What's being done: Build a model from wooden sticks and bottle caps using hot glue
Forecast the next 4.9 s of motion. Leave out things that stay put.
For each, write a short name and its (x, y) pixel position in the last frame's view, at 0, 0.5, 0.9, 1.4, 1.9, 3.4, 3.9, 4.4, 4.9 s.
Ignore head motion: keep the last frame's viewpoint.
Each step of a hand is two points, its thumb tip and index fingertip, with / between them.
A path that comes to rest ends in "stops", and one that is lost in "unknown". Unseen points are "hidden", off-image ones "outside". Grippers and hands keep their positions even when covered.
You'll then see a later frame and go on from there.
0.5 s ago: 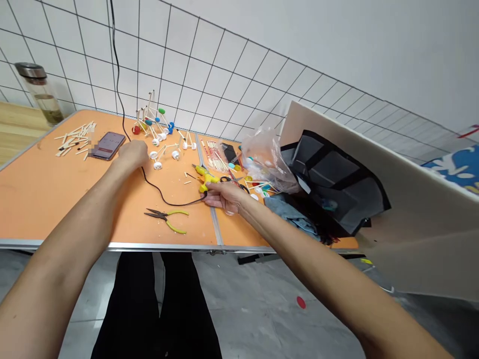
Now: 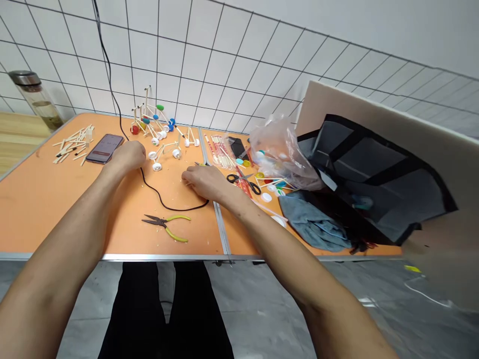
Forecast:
short wooden stick: (188, 183) (188, 183) (188, 169) (188, 152) (189, 155) (198, 165) (199, 165) (200, 166) (201, 162)
left hand: (137, 161)/(144, 162) (135, 159)/(142, 161) (133, 158)/(142, 158) (177, 151)/(185, 148) (179, 160)/(191, 157) (196, 167)/(196, 171) (199, 169)/(197, 173) (199, 164)/(194, 176) (166, 142)/(173, 143)
right hand: (191, 179)/(185, 183) (190, 178)/(183, 180) (188, 179)/(183, 181) (187, 161)/(181, 164) (192, 158)/(183, 160) (193, 159)/(201, 166) (194, 157)/(201, 166) (192, 154)/(201, 163) (194, 153)/(204, 162)

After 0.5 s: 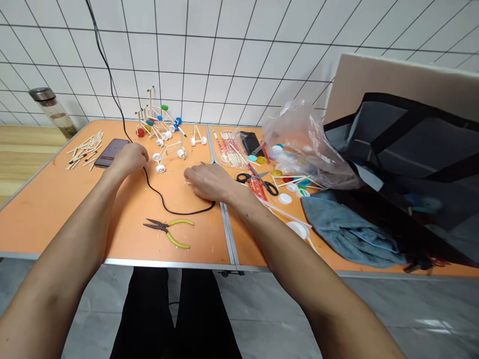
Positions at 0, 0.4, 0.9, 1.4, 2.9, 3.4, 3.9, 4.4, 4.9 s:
short wooden stick: (188, 183) (188, 170) (188, 153) (190, 156) (199, 167) (200, 166) (201, 167) (202, 163) (202, 163)
left hand: (140, 163)/(148, 164) (137, 162)/(146, 161) (177, 153)/(187, 149) (180, 162)/(193, 158) (199, 169)/(198, 173) (203, 170)/(199, 175) (202, 165)/(196, 178) (167, 144)/(174, 145) (171, 156)/(183, 156)
right hand: (195, 180)/(189, 182) (192, 181)/(188, 183) (189, 163)/(184, 166) (195, 159)/(186, 162) (193, 160)/(204, 167) (194, 158)/(204, 167) (192, 155)/(204, 164) stops

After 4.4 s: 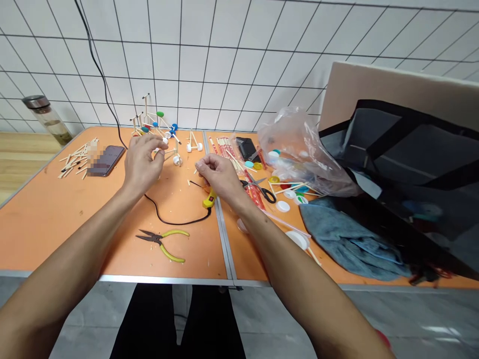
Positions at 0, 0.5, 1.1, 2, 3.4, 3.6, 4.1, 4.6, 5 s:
left hand: (161, 151)/(169, 152) (165, 162)/(178, 163) (159, 157)/(172, 159) (193, 176)/(189, 185) (195, 173)/(191, 184) (195, 175)/(191, 181) (194, 177)/(191, 178) (194, 178)/(193, 177) (196, 184)/(190, 183)
right hand: (190, 161)/(201, 170) (190, 161)/(201, 170) (189, 161)/(201, 170) (185, 166)/(196, 175) (184, 166)/(196, 174) (185, 166)/(196, 174) (191, 168)/(190, 166) (190, 169)/(195, 172) (214, 173)/(215, 176)

